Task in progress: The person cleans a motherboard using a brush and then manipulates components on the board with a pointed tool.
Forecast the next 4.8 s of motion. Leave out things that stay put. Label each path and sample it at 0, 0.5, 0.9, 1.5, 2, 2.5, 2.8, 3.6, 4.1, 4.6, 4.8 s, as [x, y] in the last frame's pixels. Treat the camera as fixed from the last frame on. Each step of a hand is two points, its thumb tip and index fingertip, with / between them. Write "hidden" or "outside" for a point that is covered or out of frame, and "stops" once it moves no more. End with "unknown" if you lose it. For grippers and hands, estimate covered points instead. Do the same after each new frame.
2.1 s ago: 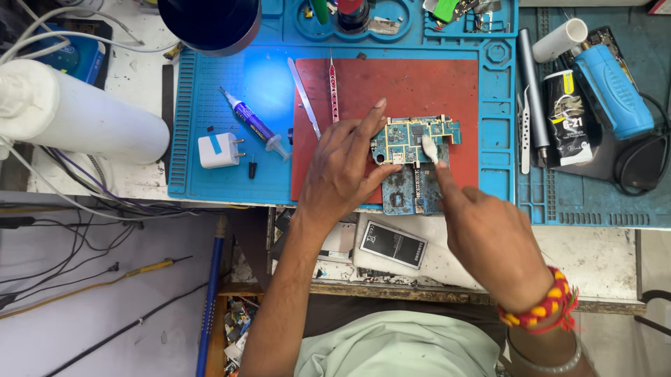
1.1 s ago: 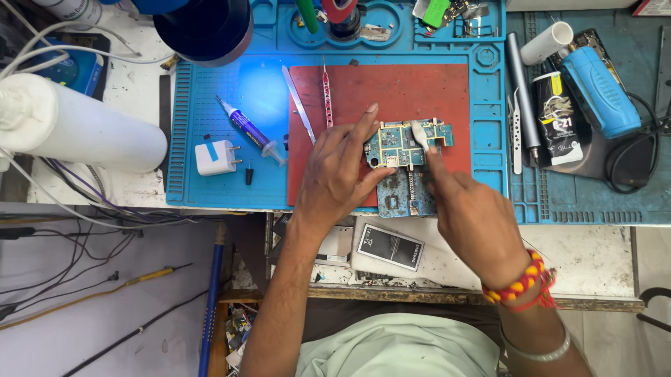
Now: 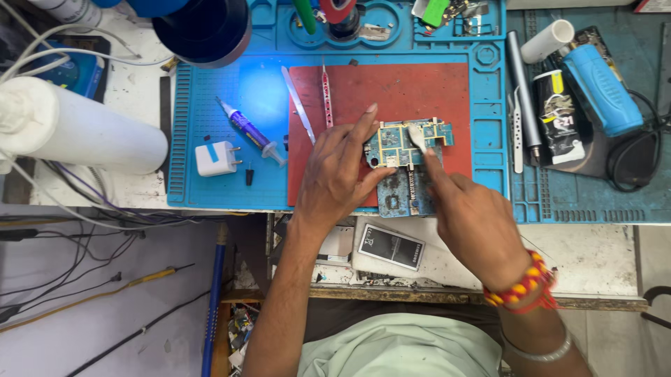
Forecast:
white and orange toothbrush: [440, 184] [443, 199] [445, 195] [445, 192] [437, 182] [453, 185] [486, 173] [483, 150] [476, 161] [472, 158] [485, 151]
right hand: [435, 194]/[427, 150] [443, 212]/[431, 166] [443, 209]/[433, 164] [442, 207]/[432, 162] [428, 191]/[422, 150] [449, 198]/[433, 157] [478, 184]/[444, 154] [469, 169]/[440, 151] [467, 178]/[431, 157] [467, 175]/[430, 156] [476, 167]/[440, 148]

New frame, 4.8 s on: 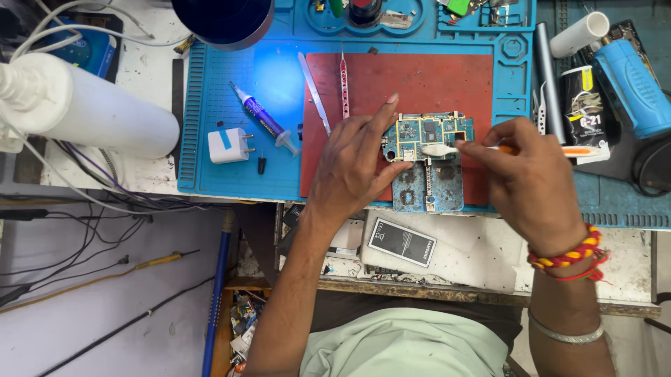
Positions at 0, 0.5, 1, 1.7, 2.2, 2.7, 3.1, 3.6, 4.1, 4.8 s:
white and orange toothbrush: [507, 150] [503, 158] [493, 158] [504, 163] [494, 162] [515, 164] [506, 159] [517, 169] [514, 162] [504, 152]
red and silver tweezers: [344, 88] [344, 88] [344, 88] [344, 88] [344, 88] [344, 88] [344, 88] [344, 88] [344, 88] [439, 116]
left hand: [411, 170]/[391, 95] [413, 170]/[392, 92] [412, 170]/[392, 94] [410, 169]/[392, 95] [410, 169]/[390, 93] [411, 170]/[389, 94] [411, 170]/[391, 96] [410, 171]/[390, 96] [358, 95]/[333, 73] [430, 147]/[421, 110]
right hand: [496, 166]/[460, 146] [495, 172]/[455, 150] [484, 172]/[449, 153] [494, 176]/[458, 154] [487, 174]/[448, 152] [505, 176]/[467, 153] [492, 170]/[458, 151] [501, 176]/[471, 156] [497, 164]/[502, 135] [455, 156]/[465, 123]

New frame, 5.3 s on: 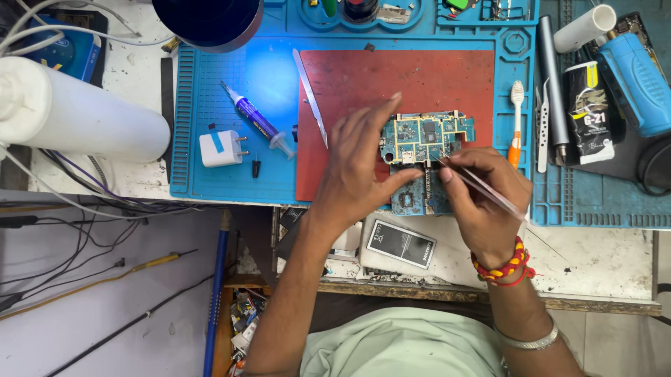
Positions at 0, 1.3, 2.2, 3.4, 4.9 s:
red and silver tweezers: [484, 191] [474, 209] [469, 206] stops
right hand: [447, 169]/[458, 161] [438, 172]/[443, 162] [434, 176]/[439, 164] stops

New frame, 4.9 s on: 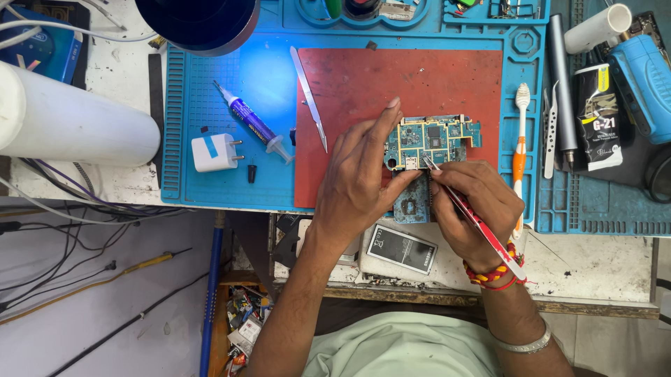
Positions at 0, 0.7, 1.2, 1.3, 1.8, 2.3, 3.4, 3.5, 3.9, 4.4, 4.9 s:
red and silver tweezers: [475, 219] [488, 216] [489, 215] [484, 213] [479, 216] [480, 215] [486, 208] [487, 207] [492, 209] [495, 203] [487, 201]
right hand: [438, 183]/[442, 174] [447, 174]/[453, 166] [440, 173]/[450, 169] [438, 176]/[449, 170] [436, 175]/[448, 169] [438, 174]/[447, 170] [439, 172]/[447, 166] [439, 170]/[449, 164] [443, 168]/[454, 161] [451, 162]/[459, 157] [445, 162]/[453, 158]

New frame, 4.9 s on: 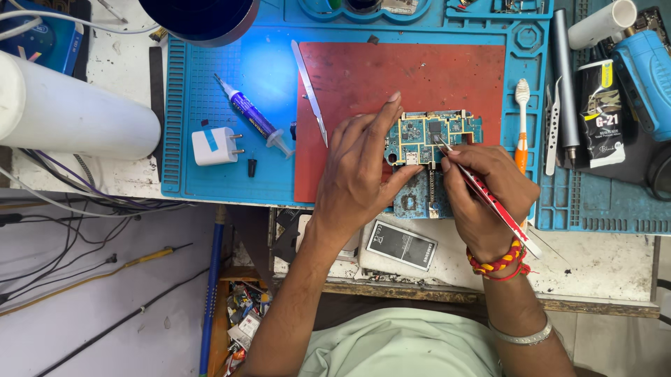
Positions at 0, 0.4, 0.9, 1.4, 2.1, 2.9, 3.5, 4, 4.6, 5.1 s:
red and silver tweezers: [489, 197] [496, 198] [490, 196] [478, 199] [479, 196] [485, 197] [484, 196] [489, 202] [531, 179] [530, 173]
right hand: [447, 158]/[456, 153] [452, 155]/[460, 151] [447, 157]/[457, 152] [442, 158]/[451, 151] [443, 154]/[452, 146] [451, 152]/[459, 148] [450, 153]/[458, 148] [452, 157]/[460, 153] [487, 138]/[496, 135] [484, 134]/[494, 125]

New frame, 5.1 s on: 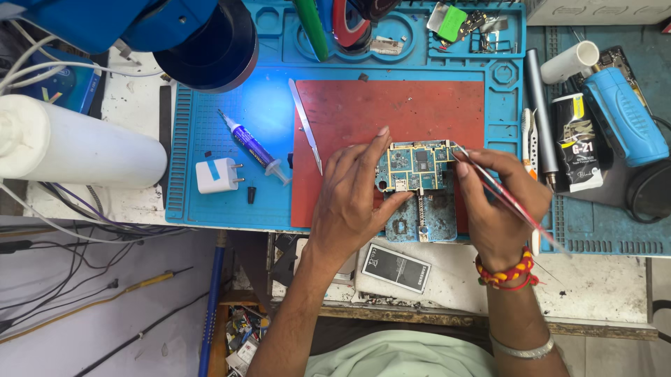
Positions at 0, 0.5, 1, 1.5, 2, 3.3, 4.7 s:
red and silver tweezers: [508, 198] [503, 192] [494, 194] [495, 193] [497, 193] [484, 193] [488, 191]
right hand: [465, 163]/[473, 154] [456, 159]/[463, 153] [449, 158]/[456, 152] [450, 156]/[457, 150] [451, 156]/[456, 151] [439, 162]/[444, 152] [442, 158]/[446, 151]

